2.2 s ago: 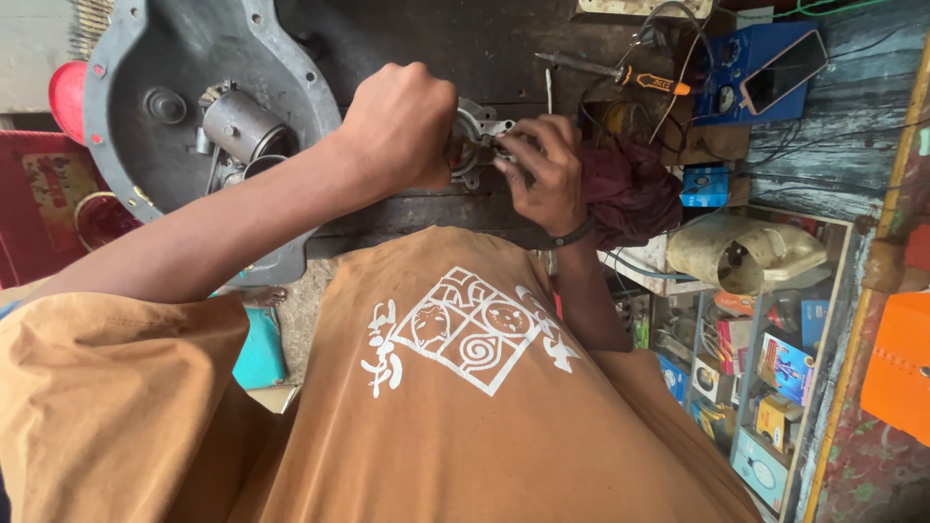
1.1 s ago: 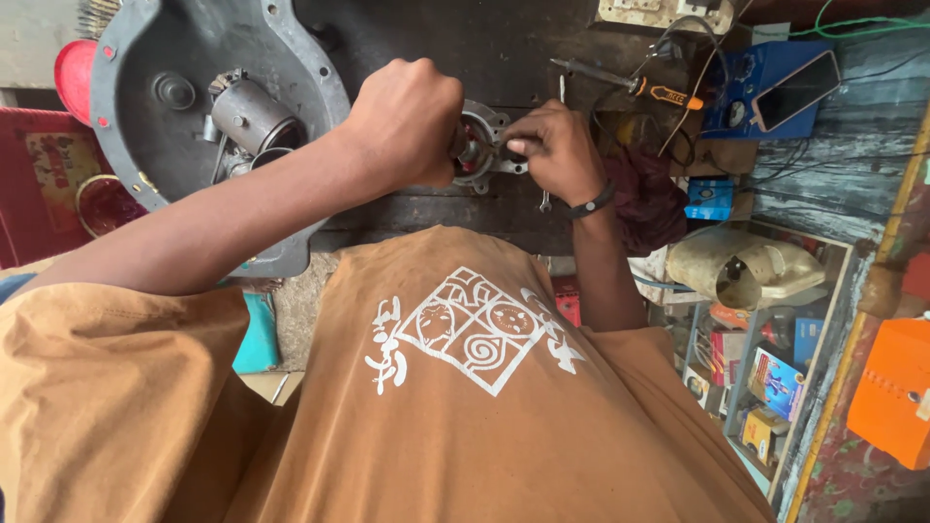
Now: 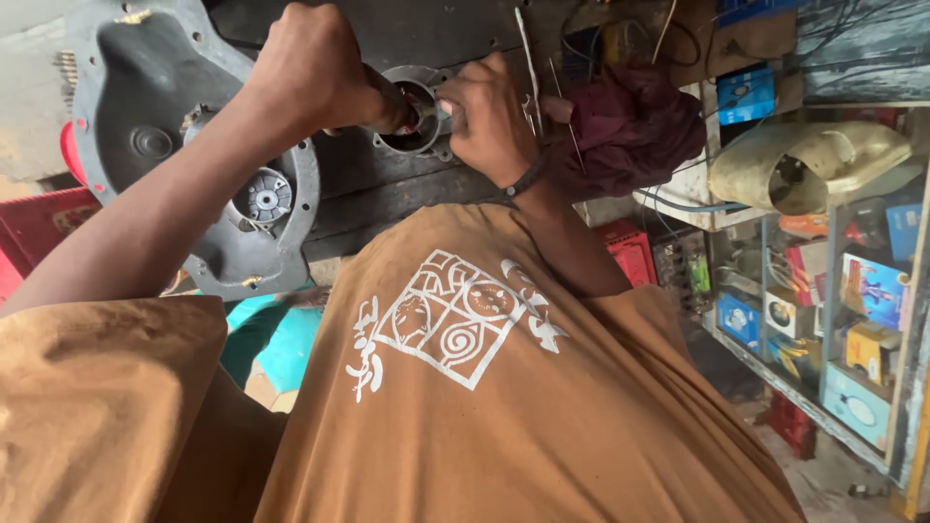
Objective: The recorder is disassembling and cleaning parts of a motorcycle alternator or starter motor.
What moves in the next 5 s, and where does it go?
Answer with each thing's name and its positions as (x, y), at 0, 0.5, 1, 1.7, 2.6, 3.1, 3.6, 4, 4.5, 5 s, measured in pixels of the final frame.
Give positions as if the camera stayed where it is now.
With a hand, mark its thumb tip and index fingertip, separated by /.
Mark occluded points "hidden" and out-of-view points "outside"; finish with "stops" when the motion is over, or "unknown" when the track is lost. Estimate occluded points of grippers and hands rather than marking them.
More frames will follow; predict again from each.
silver starter drive housing: (416, 113) (414, 115) (443, 114) (466, 103) (439, 125) (423, 134) (429, 132) (435, 132) stops
armature with copper commutator: (389, 106) (400, 104) hidden hidden (388, 137) (400, 134) (406, 131) (411, 128) (415, 135) (413, 127)
left hand: (398, 108)/(343, 90) (400, 105)/(354, 68) (411, 117)/(391, 91) (424, 134)/(411, 103) (402, 121)/(370, 113) (417, 174)/(349, 119) (426, 174)/(354, 119) stops
right hand: (457, 106)/(440, 94) (452, 98)/(434, 94) (453, 101)/(458, 73) (459, 109)/(459, 87) (477, 113)/(466, 95) (453, 119)/(450, 113) (468, 120)/(460, 97) (466, 123)/(462, 96) (472, 124)/(462, 93) (469, 116)/(466, 96)

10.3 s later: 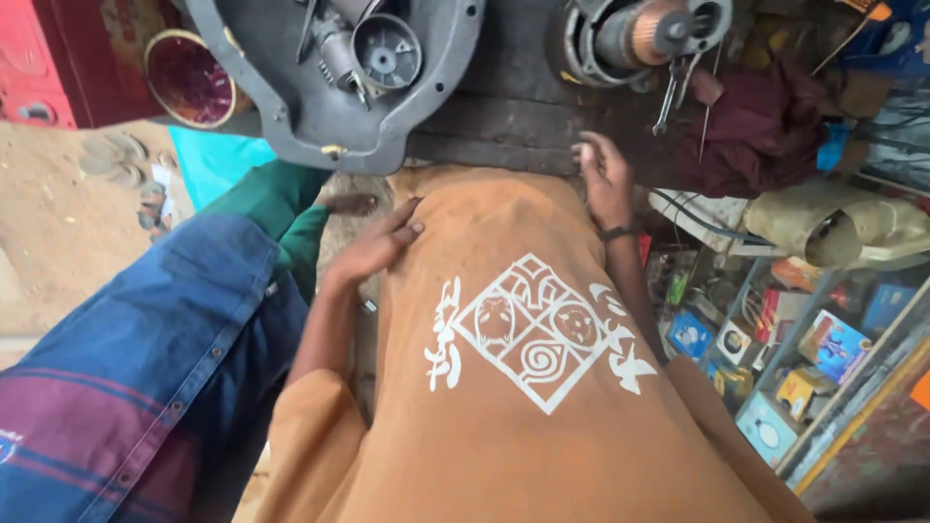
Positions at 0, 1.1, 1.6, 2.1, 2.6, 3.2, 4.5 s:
small metal solenoid plunger: outside outside outside outside (412, 83) (459, 121) (440, 137)
left hand: (410, 207)/(415, 190) (322, 29)/(309, 14) outside outside (403, 109)/(400, 60) (436, 139)/(432, 85) (439, 149)/(431, 95)
right hand: (585, 148)/(585, 132) (437, 93)/(442, 84) (370, 80)/(375, 74) (395, 79)/(392, 69) (421, 110)/(425, 77) (480, 85)/(476, 99) (469, 112)/(457, 100)

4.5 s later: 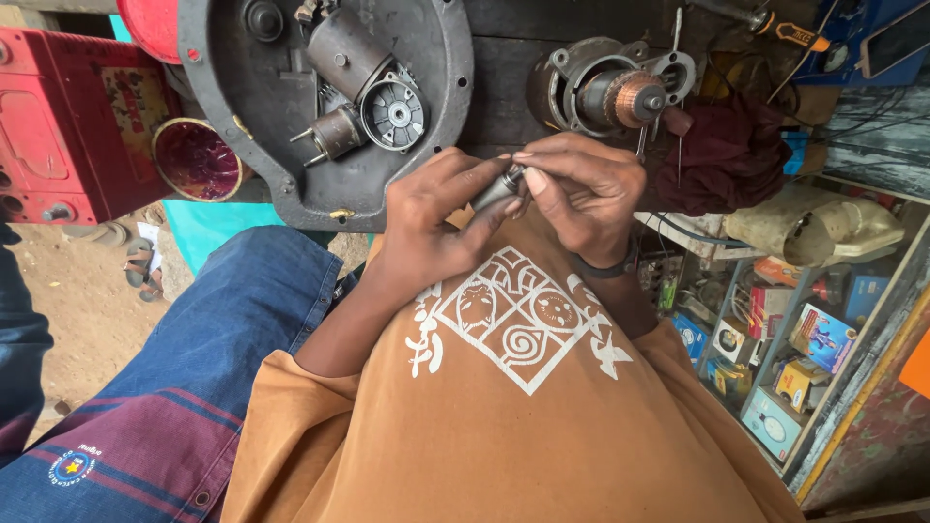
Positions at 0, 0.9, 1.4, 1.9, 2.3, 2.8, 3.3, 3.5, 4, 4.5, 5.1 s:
small metal solenoid plunger: (498, 190) (346, 305) (341, 318) (302, 283) (327, 122) (323, 238) (333, 282) (324, 288) (332, 288) (343, 306) (238, 226)
left hand: (510, 204)/(504, 158) (360, 300)/(351, 295) (353, 312)/(347, 308) (317, 278)/(304, 273) (309, 136)/(311, 125) (316, 230)/(327, 233) (327, 278)/(336, 278) (323, 283)/(333, 282) (329, 282)/(339, 281) (336, 300)/(344, 299) (228, 232)/(250, 209)
right hand: (534, 168)/(522, 158) (216, 175)/(191, 154) (204, 184)/(191, 163) (176, 182)/(135, 152) (385, 161)/(339, 107) (265, 181)/(194, 151) (228, 133)/(205, 120) (235, 127)/(208, 115) (227, 107)/(205, 118) (206, 102)/(193, 112) (288, 234)/(218, 217)

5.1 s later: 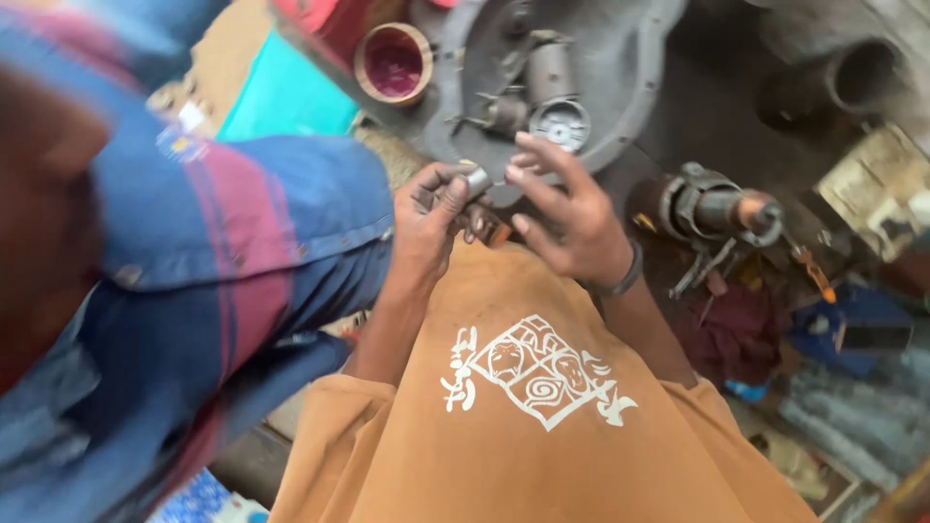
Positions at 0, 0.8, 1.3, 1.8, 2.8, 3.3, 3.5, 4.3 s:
small metal solenoid plunger: (474, 182) (615, 166) (637, 167) (637, 180) (688, 209) (702, 214) (700, 212) (693, 198)
left hand: (455, 180)/(472, 176) (597, 174)/(587, 175) (607, 176)/(615, 159) (609, 171)/(612, 180) (663, 191)/(656, 156) (667, 210)/(662, 182) (673, 220)/(667, 219) (666, 195)/(661, 181)
right hand: (520, 215)/(511, 168) (637, 206)/(625, 167) (645, 192)/(636, 154) (664, 215)/(638, 182) (671, 192)/(691, 215) (686, 198)/(686, 203) (687, 210)/(714, 196) (675, 209)/(715, 205)

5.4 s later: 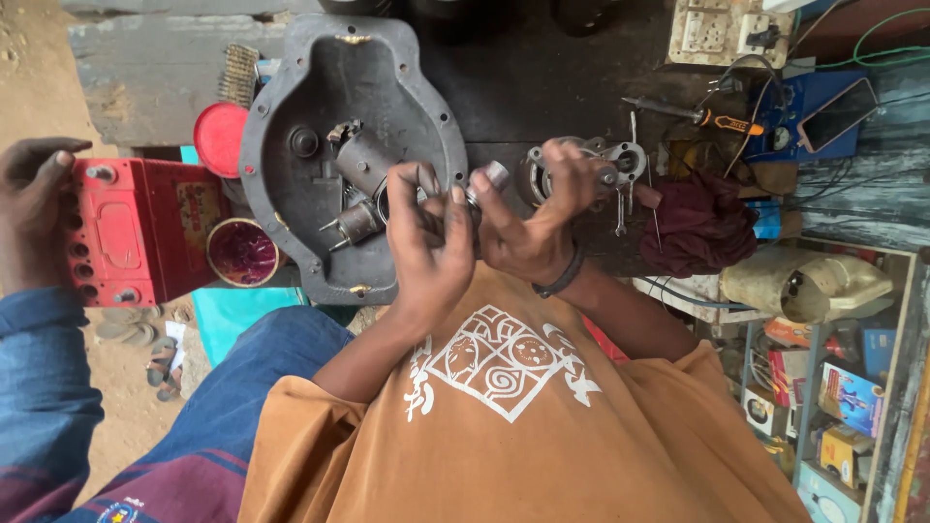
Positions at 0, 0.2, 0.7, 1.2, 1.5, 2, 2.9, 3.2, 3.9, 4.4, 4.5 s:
small metal solenoid plunger: (488, 179) (484, 185) (487, 191) (513, 227) (536, 240) (505, 226) (558, 246) (531, 216) (538, 188) (543, 193) (545, 192)
left hand: (458, 191)/(436, 189) (464, 202)/(443, 202) (479, 219)/(477, 212) (489, 227)/(490, 238) (505, 242)/(494, 266) (499, 245)/(503, 236) (523, 261)/(531, 253) (512, 194)/(505, 170) (515, 172)/(497, 150) (523, 179)/(513, 153) (525, 180)/(517, 154)
right hand: (501, 196)/(485, 177) (508, 188)/(503, 166) (502, 182)/(494, 153) (544, 239)/(516, 215) (553, 266)/(500, 246) (541, 282)/(516, 199) (585, 287)/(531, 237) (559, 259)/(550, 190) (536, 205)/(549, 196) (558, 202)/(586, 206) (557, 203)/(588, 214)

